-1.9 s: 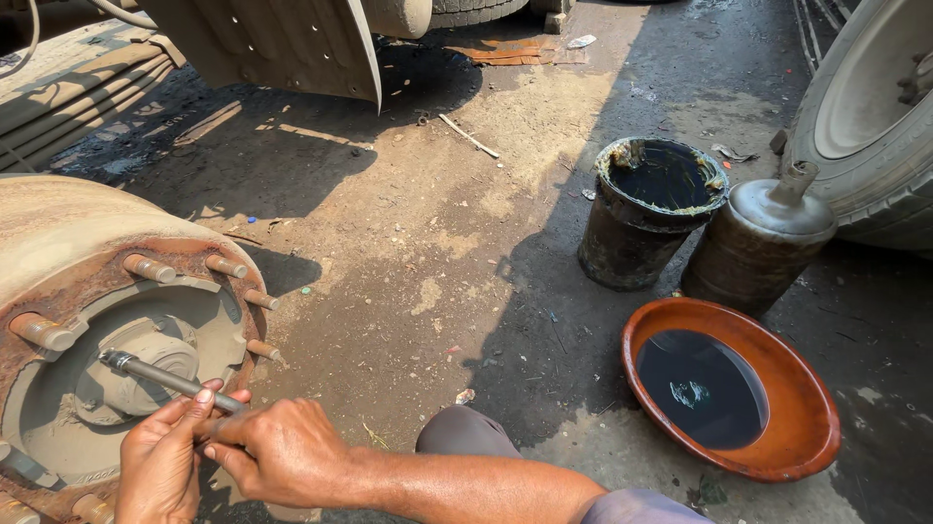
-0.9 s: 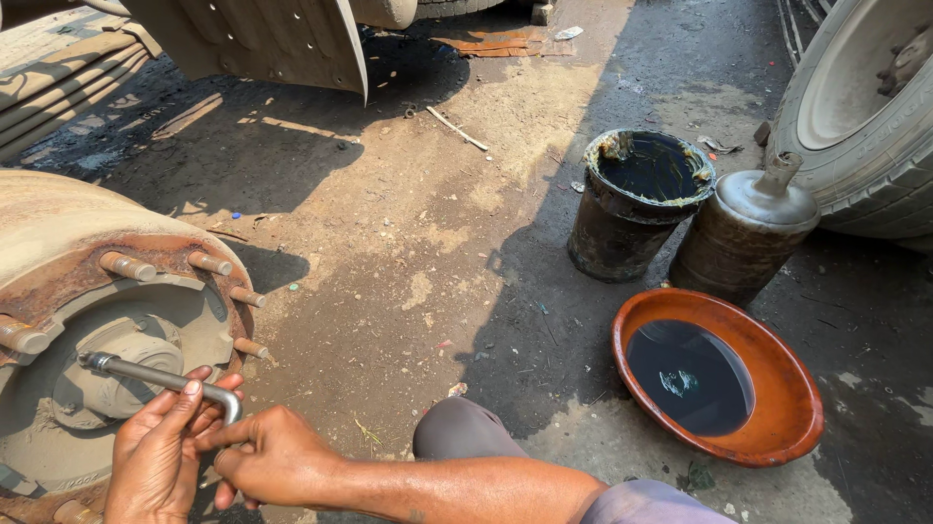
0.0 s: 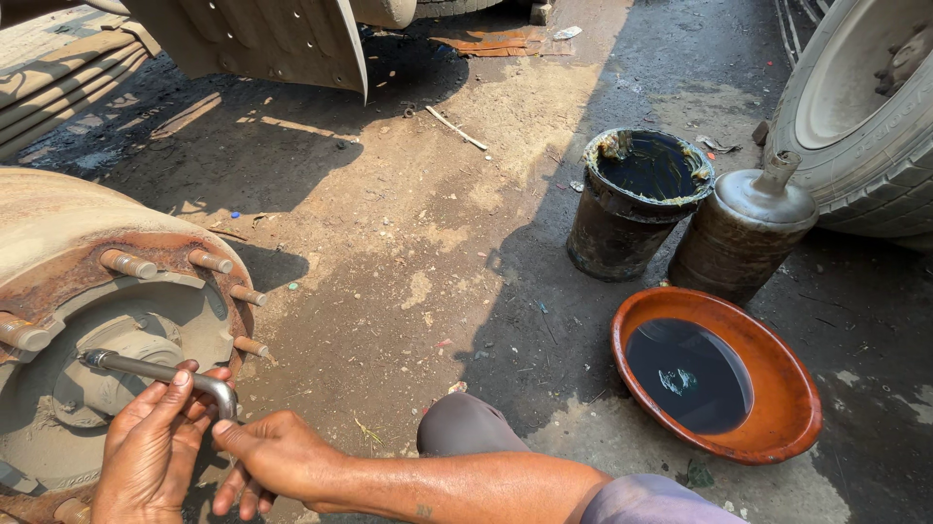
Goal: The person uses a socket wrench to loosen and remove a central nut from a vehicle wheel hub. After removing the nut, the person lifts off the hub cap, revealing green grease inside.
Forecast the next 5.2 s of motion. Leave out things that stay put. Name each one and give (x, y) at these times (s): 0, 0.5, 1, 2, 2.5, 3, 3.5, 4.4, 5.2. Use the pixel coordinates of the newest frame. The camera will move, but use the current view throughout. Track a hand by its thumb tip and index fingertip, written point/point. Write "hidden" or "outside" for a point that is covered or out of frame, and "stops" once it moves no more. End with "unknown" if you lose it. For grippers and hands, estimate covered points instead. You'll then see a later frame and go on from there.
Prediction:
left hand: (180, 374)/(197, 369) (200, 379)/(214, 369) (194, 371)/(207, 365) (197, 388)/(222, 384) (181, 385)/(207, 378) (179, 386)/(201, 376) (185, 379)/(203, 370) (182, 386)/(197, 371) (191, 380)/(204, 365)
right hand: (219, 429)/(207, 461) (237, 389)/(227, 375) (238, 391)/(225, 432) (223, 443)/(211, 421) (260, 391)/(248, 403) (247, 377)/(240, 391) (218, 449)/(229, 457) (250, 392)/(241, 426) (259, 402)/(235, 443)

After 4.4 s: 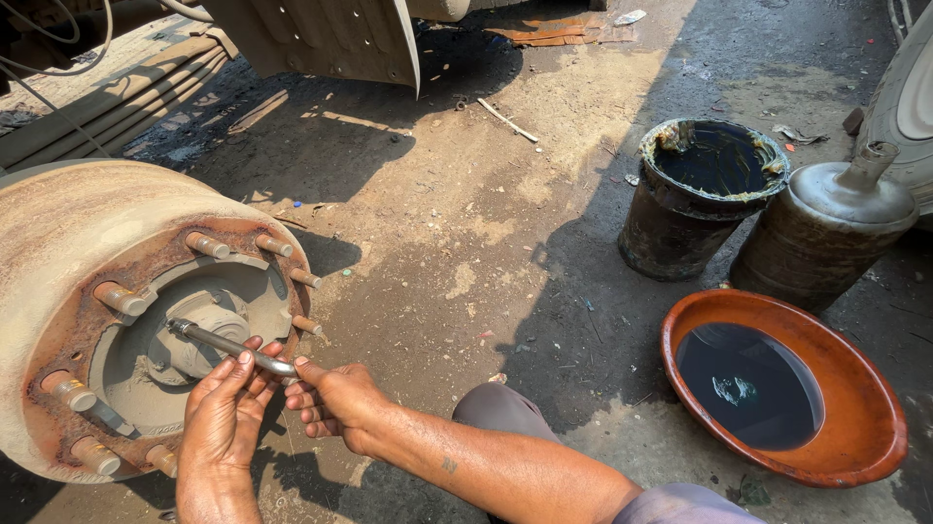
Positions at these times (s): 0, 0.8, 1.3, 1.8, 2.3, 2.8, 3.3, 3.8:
left hand: (244, 356)/(257, 344) (252, 352)/(263, 339) (264, 355)/(274, 354) (266, 348)/(274, 332) (259, 352)/(266, 333) (264, 351)/(269, 340) (261, 348)/(266, 337) (265, 341)/(276, 334)
right hand: (303, 367)/(293, 397) (311, 376)/(288, 412) (273, 407)/(271, 395) (280, 378)/(284, 404) (318, 361)/(307, 368) (274, 424)/(273, 405) (296, 362)/(293, 353) (314, 360)/(304, 367)

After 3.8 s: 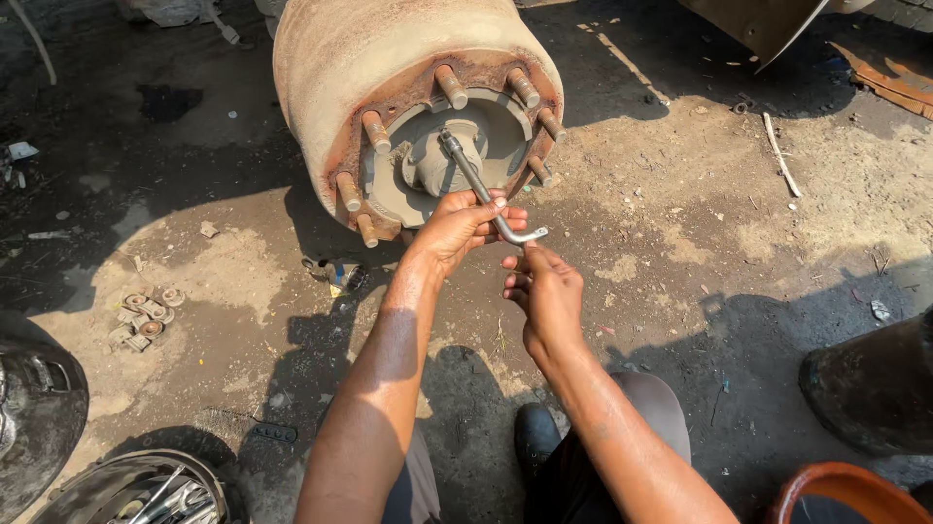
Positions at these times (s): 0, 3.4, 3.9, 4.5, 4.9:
L-shaped metal socket wrench: (478, 186) hidden hidden (488, 228) (520, 167)
left hand: (500, 200)/(507, 200) (407, 315)/(409, 316) outside outside (332, 488)/(328, 500)

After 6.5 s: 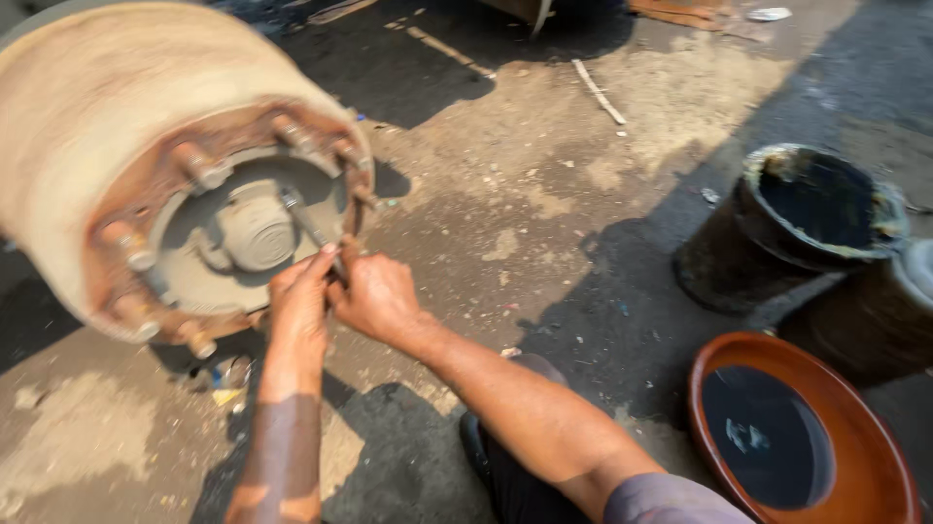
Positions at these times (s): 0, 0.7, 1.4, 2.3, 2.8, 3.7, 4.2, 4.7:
L-shaped metal socket wrench: (313, 233) (344, 220) (345, 227) (341, 221) (310, 239) (333, 236) (327, 240) (327, 242)
left hand: (334, 240)/(344, 245) (352, 235)/(364, 238) (354, 235)/(364, 237) (355, 240)/(362, 240) (332, 241)/(340, 239) (359, 245)/(370, 253) (359, 244)/(369, 246) (353, 244)/(375, 244)
right hand: (332, 278)/(348, 249) (388, 269)/(390, 263) (388, 292)/(388, 265) (380, 296)/(379, 272) (375, 298)/(367, 276) (364, 288)/(341, 307) (381, 276)/(381, 289) (358, 292)/(365, 296)

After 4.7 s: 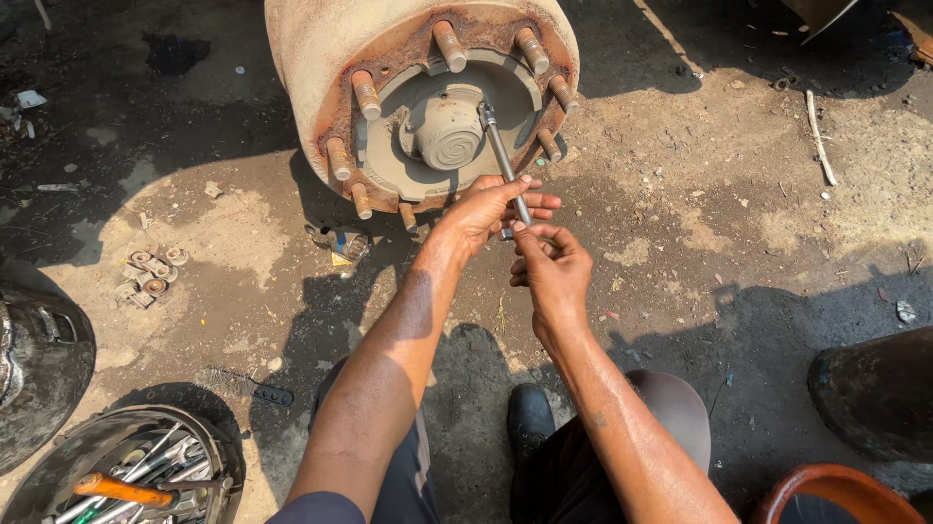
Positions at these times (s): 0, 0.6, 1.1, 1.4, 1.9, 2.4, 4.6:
left hand: (524, 176)/(539, 185) (525, 172)/(539, 179) (527, 177)/(540, 186) (529, 171)/(546, 173) (532, 176)/(543, 192) (526, 170)/(542, 171) (569, 139)/(589, 138)
right hand: (519, 224)/(519, 230) (551, 226)/(517, 236) (526, 248)/(540, 227) (545, 234)/(515, 244) (514, 234)/(531, 215) (569, 197)/(513, 217) (632, 264)/(639, 258)

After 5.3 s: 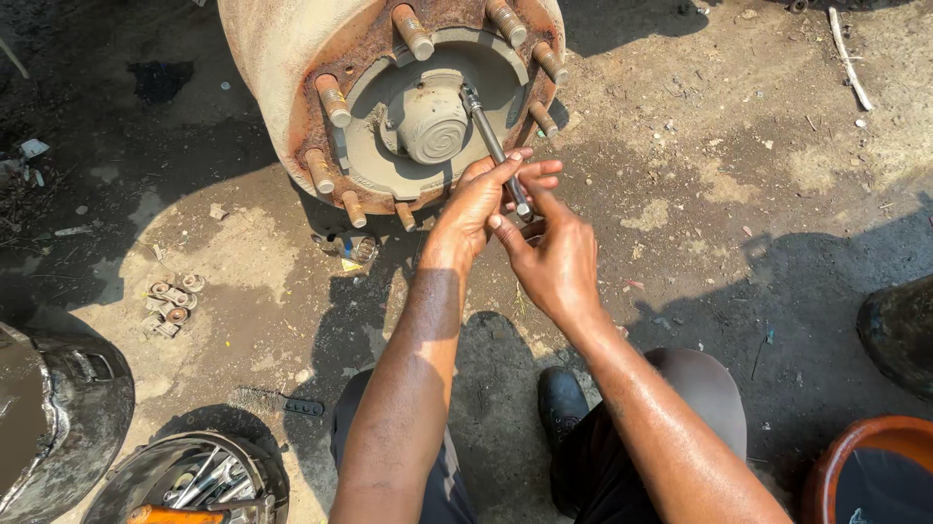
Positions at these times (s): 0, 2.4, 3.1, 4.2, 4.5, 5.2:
L-shaped metal socket wrench: (496, 151) (483, 162) (506, 168) hidden hidden (541, 178)
small dark bolt: hidden hidden hidden outside (331, 521) hidden
left hand: (513, 152)/(530, 153) (456, 169)/(473, 172) (459, 144)/(475, 153) outside outside (340, 380)/(342, 376)
right hand: (499, 220)/(527, 187) (489, 181)/(482, 194) (542, 201)/(526, 217) unknown

